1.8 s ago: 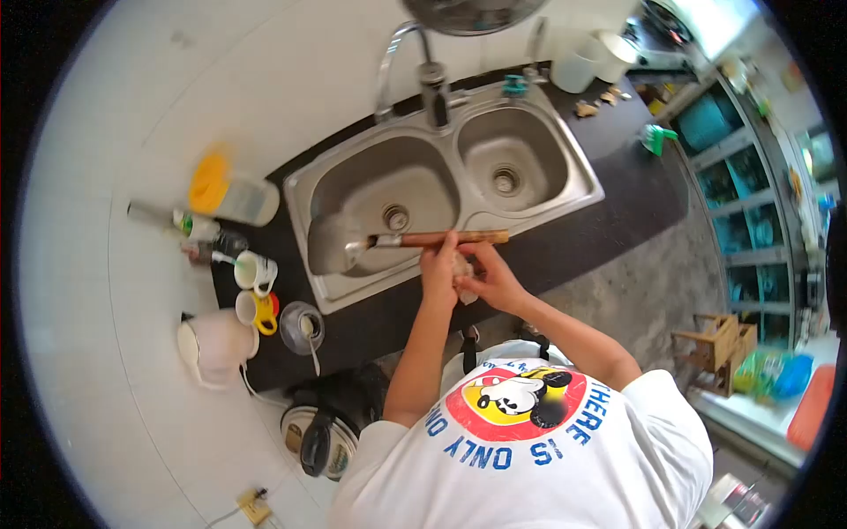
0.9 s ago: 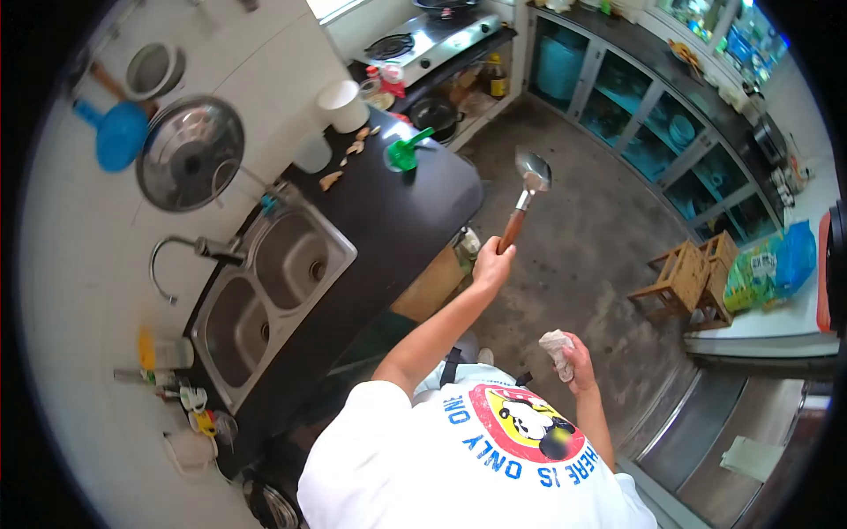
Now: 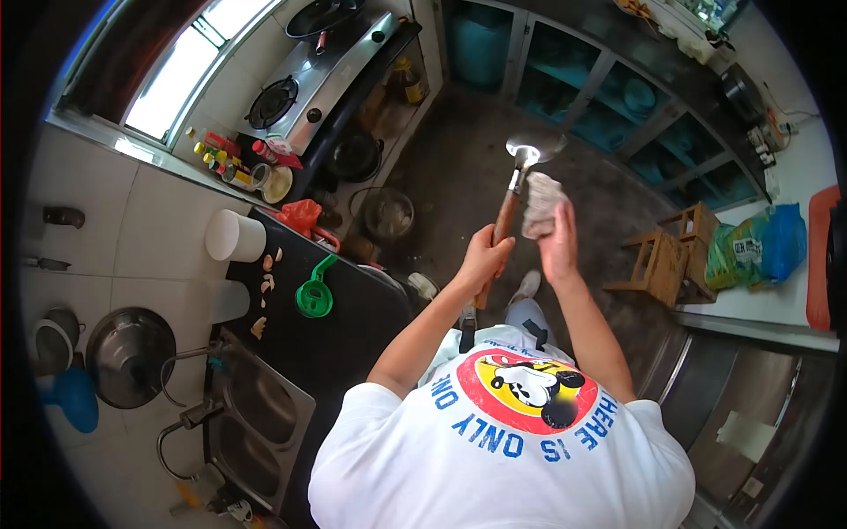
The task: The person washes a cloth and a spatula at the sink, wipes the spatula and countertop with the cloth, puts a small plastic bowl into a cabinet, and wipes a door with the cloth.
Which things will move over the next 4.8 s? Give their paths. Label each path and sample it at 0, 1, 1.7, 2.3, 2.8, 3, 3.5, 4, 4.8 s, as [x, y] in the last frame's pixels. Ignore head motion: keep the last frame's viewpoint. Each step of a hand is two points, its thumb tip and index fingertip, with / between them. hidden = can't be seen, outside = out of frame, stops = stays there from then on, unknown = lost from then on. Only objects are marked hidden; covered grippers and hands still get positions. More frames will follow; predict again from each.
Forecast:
metal spatula with wooden handle: [513, 189] [556, 101] [505, 108] [467, 116] [437, 117] [433, 122] [439, 83] outside outside
off-white cleaning cloth: [541, 205] [577, 116] [504, 69] [510, 89] [476, 83] [474, 87] [499, 62] [505, 1] outside
left hand: [514, 241]/[507, 245] [572, 129]/[565, 128] [501, 135]/[494, 132] [466, 141]/[457, 140] [446, 139]/[438, 145] [438, 143]/[428, 147] [444, 101]/[434, 100] [511, 12]/outside [499, 25]/[494, 25]
right hand: [563, 205]/[553, 191] [592, 96]/[563, 106] [509, 70]/[500, 59] [499, 67]/[485, 72] [470, 70]/[456, 73] [468, 72]/[454, 75] [498, 53]/[491, 60] outside outside

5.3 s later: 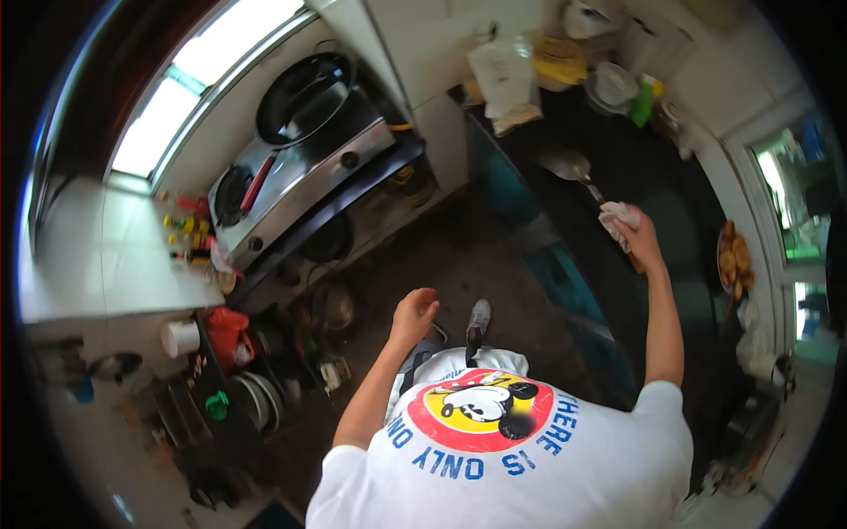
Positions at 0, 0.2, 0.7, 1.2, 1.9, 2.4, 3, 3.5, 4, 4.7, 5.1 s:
off-white cleaning cloth: [617, 221] [543, 246] [397, 332] [345, 346] [322, 374] [273, 409] [256, 382] [252, 357] [243, 377] [226, 381] [191, 405]
green plastic pourer lid with handle and clear flip cap: [217, 406] [217, 406] [217, 406] [217, 406] [217, 406] [217, 406] [217, 406] [217, 406] [217, 406] [208, 433] [218, 461]
left hand: [436, 304]/[433, 295] [447, 308]/[443, 297] [380, 313]/[392, 305] [326, 337]/[341, 331] [298, 374]/[319, 365] [267, 388]/[269, 386] [241, 374]/[249, 367] [253, 386]/[258, 383] [225, 408]/[227, 397] [215, 432]/[218, 433] [221, 454]/[222, 454]
right hand: [616, 223]/[616, 206] [548, 237]/[538, 228] [409, 318]/[400, 313] [358, 329]/[358, 318] [341, 331]/[337, 328] [312, 365]/[321, 355] [254, 366]/[260, 371] [248, 347]/[259, 347] [239, 366]/[250, 364] [223, 371]/[232, 370] [213, 401]/[195, 403]

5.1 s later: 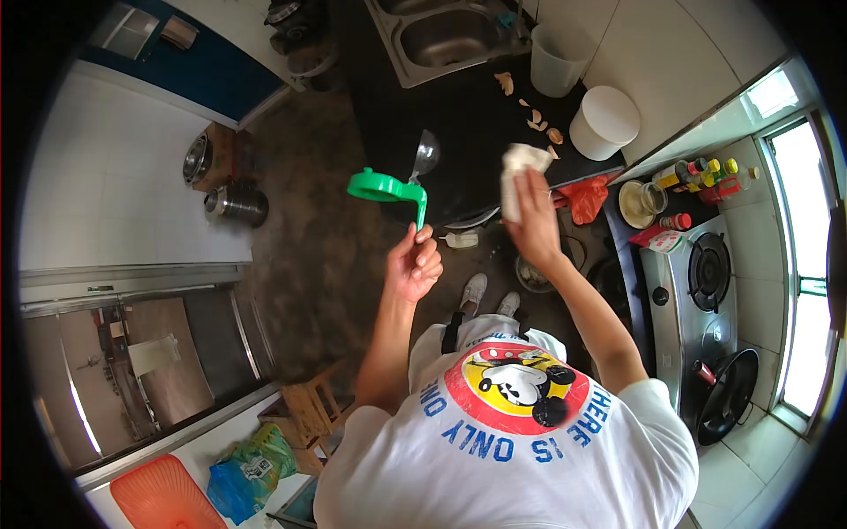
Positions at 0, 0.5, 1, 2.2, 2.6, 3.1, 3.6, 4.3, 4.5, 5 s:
off-white cleaning cloth: [520, 175] [522, 185] [592, 204] [403, 154] [401, 128] [358, 78] [361, 86] stops
green plastic pourer lid with handle and clear flip cap: [386, 186] [388, 196] [397, 198] [230, 192] [231, 127] [263, 79] [272, 99] [271, 111] [273, 114] [316, 187]
left hand: [413, 226]/[418, 242] [415, 235]/[422, 251] [423, 237]/[429, 253] [232, 207]/[239, 220] [230, 138]/[235, 150] [256, 99]/[255, 107] [264, 120]/[264, 127] [259, 136]/[258, 146] [256, 141]/[256, 154] [262, 165]/[266, 175]
right hand: [516, 217]/[518, 174] [531, 214]/[526, 187] [586, 223]/[594, 202] [382, 166]/[379, 142] [378, 136]/[377, 113] [339, 91]/[337, 68] [278, 126]/[282, 129] [265, 133]/[259, 136] [263, 138]/[262, 138] [302, 216]/[305, 210]

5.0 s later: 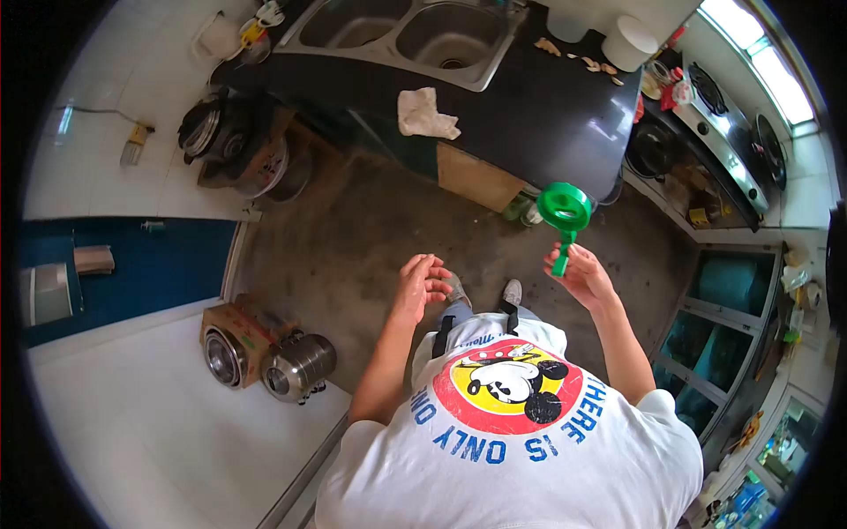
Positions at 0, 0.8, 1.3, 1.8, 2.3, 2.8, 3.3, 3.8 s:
green plastic pourer lid with handle and clear flip cap: [564, 210] [641, 256] [644, 252] [655, 239] [673, 235] [658, 228] [679, 191] [677, 155]
left hand: [431, 256]/[439, 264] [551, 272]/[552, 276] [544, 262]/[546, 266] [534, 244]/[536, 249] [528, 245]/[531, 251] [520, 231]/[523, 236] [553, 187]/[556, 193] [658, 192]/[659, 195]
right hand: [572, 249]/[560, 245] [654, 285]/[649, 280] [664, 280]/[668, 271] [670, 268]/[673, 259] [673, 265]/[665, 262] [659, 255]/[651, 251] [680, 215]/[672, 210] [695, 172]/[690, 174]

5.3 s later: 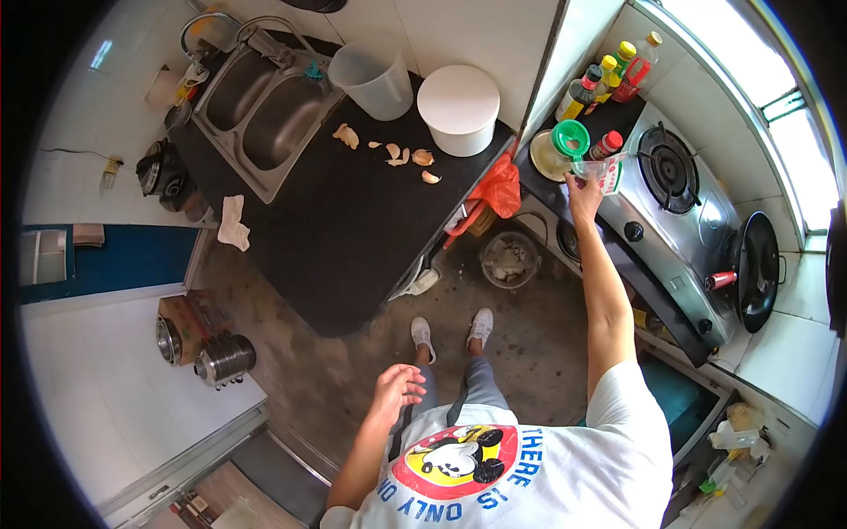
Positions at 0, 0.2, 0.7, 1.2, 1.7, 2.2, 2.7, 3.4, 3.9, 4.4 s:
off-white cleaning cloth: [233, 224] [233, 224] [233, 224] [233, 224] [233, 224] [233, 224] [233, 224] [232, 213] [403, 381] [379, 223]
left hand: [410, 371]/[416, 373] [413, 371]/[419, 373] [413, 375]/[420, 377] [394, 373]/[401, 373] [343, 412]/[342, 411] [324, 430]/[327, 430] [289, 422]/[293, 424] [244, 368]/[248, 367] [222, 290]/[225, 289] [226, 315]/[229, 313]
right hand: [567, 174]/[581, 172] [573, 167]/[590, 168] [568, 148]/[602, 133] [543, 239]/[549, 220] [481, 354]/[469, 341] [312, 372]/[303, 368] [237, 310]/[227, 300] [226, 237]/[222, 216] [375, 366]/[391, 364] [355, 236]/[368, 217]

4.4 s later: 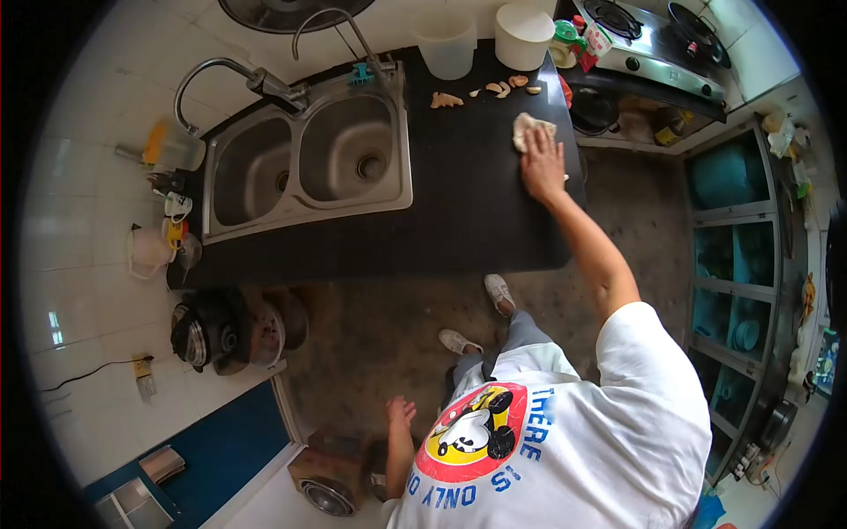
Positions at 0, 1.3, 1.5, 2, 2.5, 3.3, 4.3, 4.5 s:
off-white cleaning cloth: [533, 136] [624, 255] [638, 246] [435, 155] [378, 250] [308, 229] [303, 114] [297, 125]
chrome faucet lever: [303, 90] [303, 90] [303, 90] [303, 90] [303, 90] [303, 90] [282, 96] [282, 98]
left hand: [401, 396]/[399, 395] [400, 360]/[399, 359] [389, 356]/[387, 355] [323, 355]/[325, 353] [292, 329]/[297, 327] [236, 245]/[244, 244] [220, 234]/[226, 232] [228, 219]/[235, 217]
right hand: [525, 157]/[528, 132] [626, 244]/[624, 242] [648, 235]/[649, 232] [432, 166]/[423, 146] [369, 271]/[358, 247] [305, 223]/[301, 214] [289, 99]/[287, 87] [293, 113]/[291, 98]

